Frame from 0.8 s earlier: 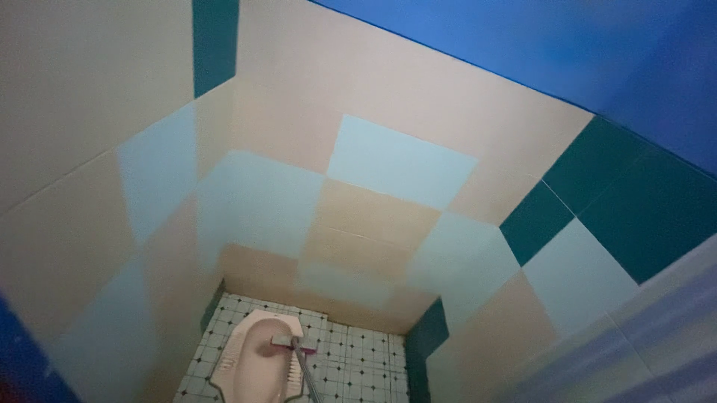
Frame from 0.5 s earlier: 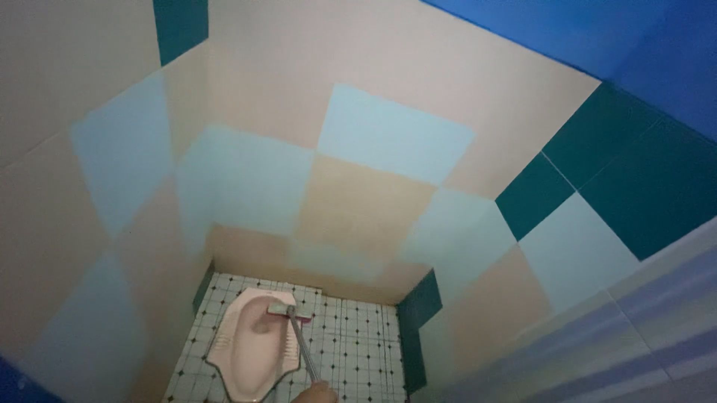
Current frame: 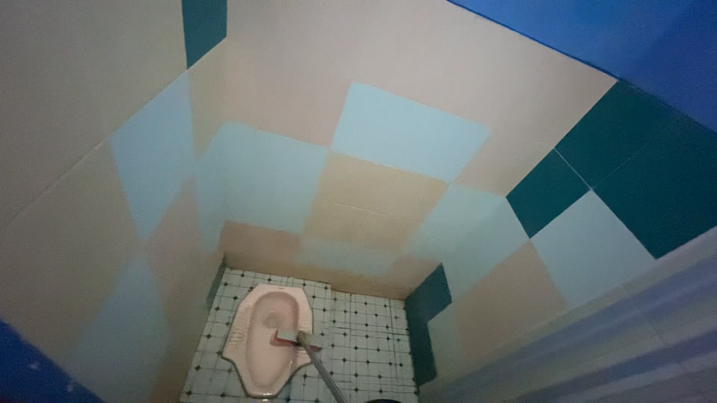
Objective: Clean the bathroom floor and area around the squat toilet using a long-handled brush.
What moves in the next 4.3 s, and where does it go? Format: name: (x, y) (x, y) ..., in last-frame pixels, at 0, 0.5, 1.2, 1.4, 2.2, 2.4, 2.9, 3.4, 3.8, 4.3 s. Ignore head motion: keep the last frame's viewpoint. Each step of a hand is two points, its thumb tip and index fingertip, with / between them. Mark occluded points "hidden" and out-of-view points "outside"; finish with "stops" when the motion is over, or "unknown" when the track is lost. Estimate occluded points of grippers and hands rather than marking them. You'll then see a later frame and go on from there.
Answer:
long-handled scrub brush: (327, 352) (318, 369) outside outside outside outside outside (330, 387) outside (339, 392)

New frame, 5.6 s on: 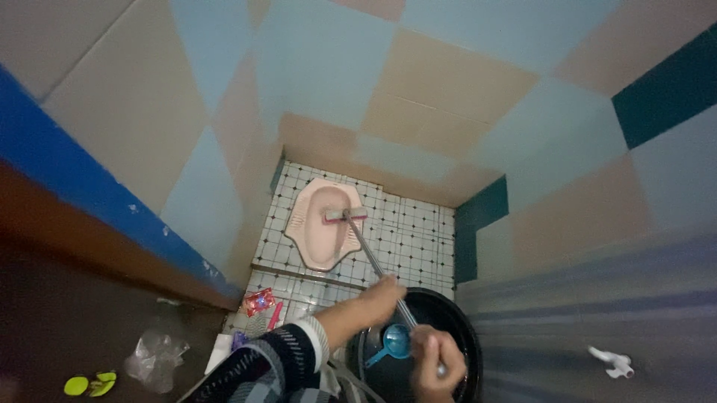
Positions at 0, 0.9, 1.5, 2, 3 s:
long-handled scrub brush: (374, 264) (396, 302) (379, 260) (386, 286) (383, 277)
left hand: (393, 305)/(402, 300) (414, 350)/(419, 346) (390, 297)/(398, 293) (404, 326)/(410, 324) (399, 321)/(407, 317)
right hand: (434, 337)/(422, 340) (473, 393)/(462, 395) (417, 332)/(406, 331) (476, 366)/(465, 367) (458, 353)/(447, 358)

